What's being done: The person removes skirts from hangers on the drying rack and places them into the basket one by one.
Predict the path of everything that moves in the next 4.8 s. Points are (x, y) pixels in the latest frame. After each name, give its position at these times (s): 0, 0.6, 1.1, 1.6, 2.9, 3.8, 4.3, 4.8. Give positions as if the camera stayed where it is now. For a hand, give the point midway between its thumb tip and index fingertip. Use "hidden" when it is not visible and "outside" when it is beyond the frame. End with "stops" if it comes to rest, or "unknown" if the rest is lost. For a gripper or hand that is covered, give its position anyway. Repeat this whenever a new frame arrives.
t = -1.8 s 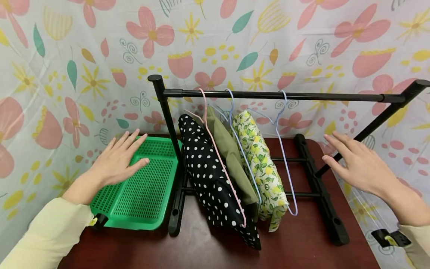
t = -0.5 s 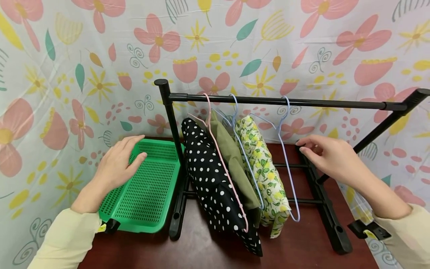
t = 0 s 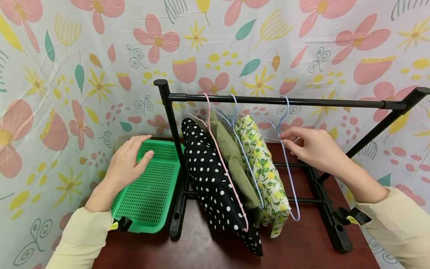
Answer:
pink hanger: (218, 152) (218, 152) (218, 152) (218, 152) (218, 152) (219, 151) (222, 150) (226, 147)
left hand: (159, 145) (165, 146) (172, 151) (179, 156) (192, 164) (194, 169) stops
right hand: (288, 141) (262, 133) (248, 132) (236, 131) (212, 130) (213, 127) (215, 125) (221, 123)

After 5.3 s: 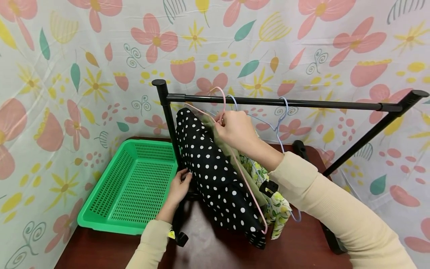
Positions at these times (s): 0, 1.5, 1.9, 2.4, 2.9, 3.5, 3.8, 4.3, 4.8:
black polka-dot skirt: (215, 178) (218, 179) (215, 180) (210, 182) (206, 183) (200, 183) (195, 179) (188, 175) (180, 172)
pink hanger: (231, 148) (238, 151) (239, 152) stops
left hand: (196, 171) (195, 172) (190, 168) (184, 164) (179, 164) (167, 160) (158, 156) (143, 154) (128, 152)
right hand: (222, 123) (230, 123) (233, 123) (233, 124) (235, 132) (231, 130) (229, 128) (231, 130) (234, 131)

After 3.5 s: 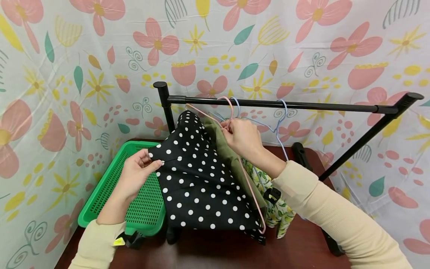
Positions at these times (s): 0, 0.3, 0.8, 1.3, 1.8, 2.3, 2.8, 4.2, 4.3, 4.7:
black polka-dot skirt: (200, 183) (195, 180) (188, 175) (180, 173) (174, 169) (173, 166) (171, 165) (104, 160) (104, 161) (101, 153)
left hand: (167, 160) (158, 156) (144, 154) (129, 152) (115, 148) (107, 143) (101, 139) (44, 107) (45, 107) (47, 98)

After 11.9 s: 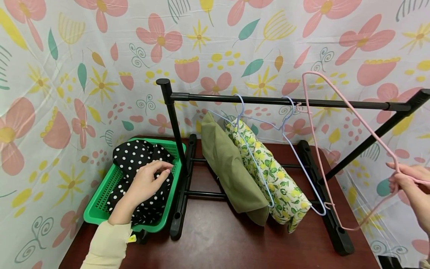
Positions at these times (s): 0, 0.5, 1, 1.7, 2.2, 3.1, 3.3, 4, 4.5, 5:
pink hanger: (361, 157) (356, 165) (351, 171) (348, 177) (346, 177) (332, 161) (329, 156) (327, 147) (324, 146) (322, 148)
left hand: (178, 169) (178, 170) (177, 170) (177, 171) (178, 171) (180, 165) (183, 165) (188, 166) (192, 165) (195, 161)
right hand: (397, 166) (387, 177) (383, 185) (376, 177) (367, 168) (339, 147) (336, 144) (329, 129) (326, 127) (323, 129)

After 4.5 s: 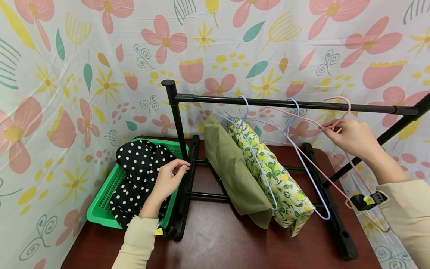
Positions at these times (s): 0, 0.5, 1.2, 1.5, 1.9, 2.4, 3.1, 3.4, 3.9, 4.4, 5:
left hand: (195, 166) (198, 162) (201, 161) (202, 161) (203, 160) (203, 161) (208, 164) (209, 164) stops
right hand: (331, 130) (328, 132) (328, 133) (330, 135) (337, 134) (342, 140) (319, 137) (305, 134) (284, 132) (266, 130) (248, 129)

